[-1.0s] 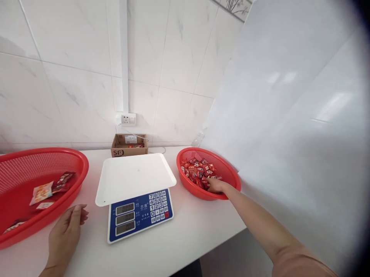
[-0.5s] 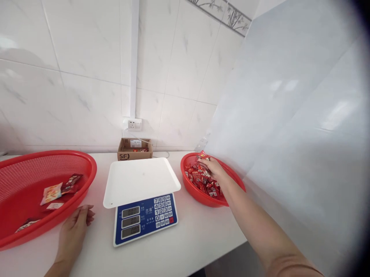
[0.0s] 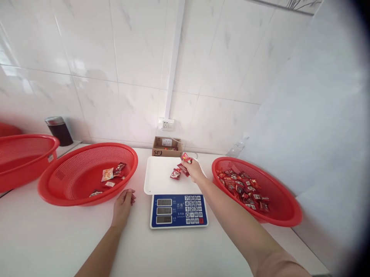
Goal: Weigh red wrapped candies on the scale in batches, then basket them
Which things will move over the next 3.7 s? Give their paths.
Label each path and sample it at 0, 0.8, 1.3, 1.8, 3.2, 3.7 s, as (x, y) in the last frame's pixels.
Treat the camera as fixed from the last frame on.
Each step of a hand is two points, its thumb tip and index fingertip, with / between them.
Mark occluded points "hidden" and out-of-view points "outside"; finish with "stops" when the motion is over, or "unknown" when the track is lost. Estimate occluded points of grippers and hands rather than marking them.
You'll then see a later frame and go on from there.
orange-red wrapped candy: (219, 161) (188, 162) (186, 167) hidden (186, 173) (186, 173)

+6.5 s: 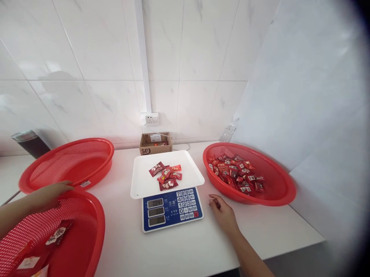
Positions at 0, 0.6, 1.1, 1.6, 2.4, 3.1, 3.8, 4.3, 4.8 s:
red plastic basket: (68, 165) (76, 174) (83, 183) stops
dark red wrapped candy: (156, 169) (156, 169) (156, 169) (156, 169) (115, 181) (119, 177) (122, 175) stops
dark red wrapped candy: (168, 185) (168, 185) (168, 185) (168, 185) (168, 185) (168, 185) (154, 171) (100, 189) (100, 189)
dark red wrapped candy: (166, 173) (166, 173) (166, 173) (166, 173) (166, 173) (166, 173) (166, 173) (166, 173) (116, 159)

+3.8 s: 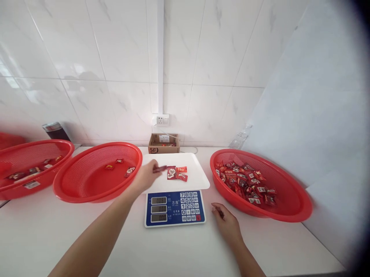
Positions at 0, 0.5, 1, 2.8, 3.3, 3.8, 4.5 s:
dark red wrapped candy: (160, 168) (109, 180) stops
dark red wrapped candy: (171, 172) (172, 172) (126, 154) (121, 161) stops
red candy with dark label: hidden hidden hidden hidden hidden (233, 165) (159, 178)
left hand: (158, 172)/(157, 169) (174, 175)/(175, 166) (138, 160)/(140, 154) unknown
right hand: (213, 208)/(211, 205) (213, 208)/(211, 206) (213, 208)/(210, 206) (247, 202)/(238, 185) (252, 199)/(248, 192) (231, 163)/(229, 163) (183, 161)/(182, 158)

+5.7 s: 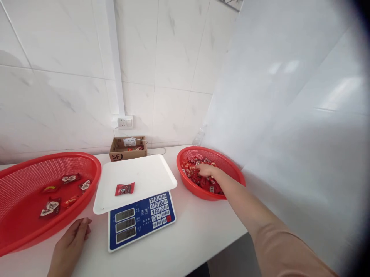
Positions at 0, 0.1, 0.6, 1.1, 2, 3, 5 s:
red packet with black lettering: hidden hidden hidden (197, 152) (149, 170) (152, 183) (152, 183)
right hand: (199, 175)/(194, 171) (194, 174)/(190, 169) (196, 162)/(196, 164) (195, 152)/(196, 153) (148, 162)/(149, 163) (204, 190)/(200, 185) (208, 179)/(209, 177)

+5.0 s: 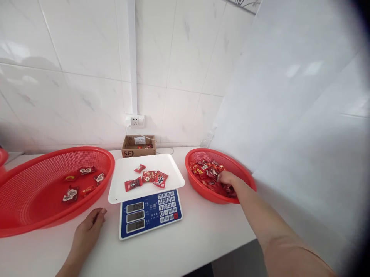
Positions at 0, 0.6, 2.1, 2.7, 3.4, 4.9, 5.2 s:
red packet with white label: hidden (183, 163) (145, 190) stops
small dark red candy: hidden hidden (229, 182) (194, 167) (167, 167) (158, 163) (158, 163)
right hand: (216, 181)/(217, 179) (187, 168)/(187, 168) (226, 181)/(224, 181) (190, 169)/(190, 166) (167, 169)/(165, 164) unknown

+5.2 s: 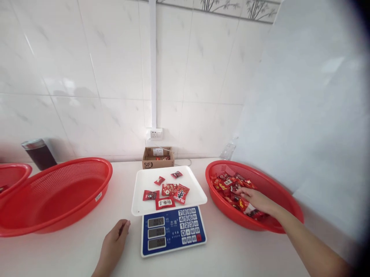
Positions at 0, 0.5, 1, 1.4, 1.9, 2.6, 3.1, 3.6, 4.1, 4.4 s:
red candy with dark label: (151, 195) (151, 195) (151, 195) (151, 195) (151, 195) (151, 195) (151, 195) (154, 189) (158, 196) (86, 175)
red packet with white label: (165, 203) (165, 203) (165, 203) (165, 203) (165, 203) (165, 203) (165, 203) (165, 203) (166, 200) (95, 175)
left hand: (129, 222)/(129, 227) (129, 222)/(129, 226) (129, 221)/(129, 226) (129, 221)/(129, 226) (129, 221)/(129, 227) (124, 218)/(125, 222) (148, 198)/(150, 191) (155, 195)/(162, 183) (165, 201)/(161, 197) (101, 176)/(87, 176)
right hand: (238, 196)/(235, 196) (244, 195)/(237, 191) (246, 195)/(244, 184) (223, 201)/(224, 197) (222, 195)/(223, 193) (214, 218)/(212, 216) (213, 220)/(210, 217) stops

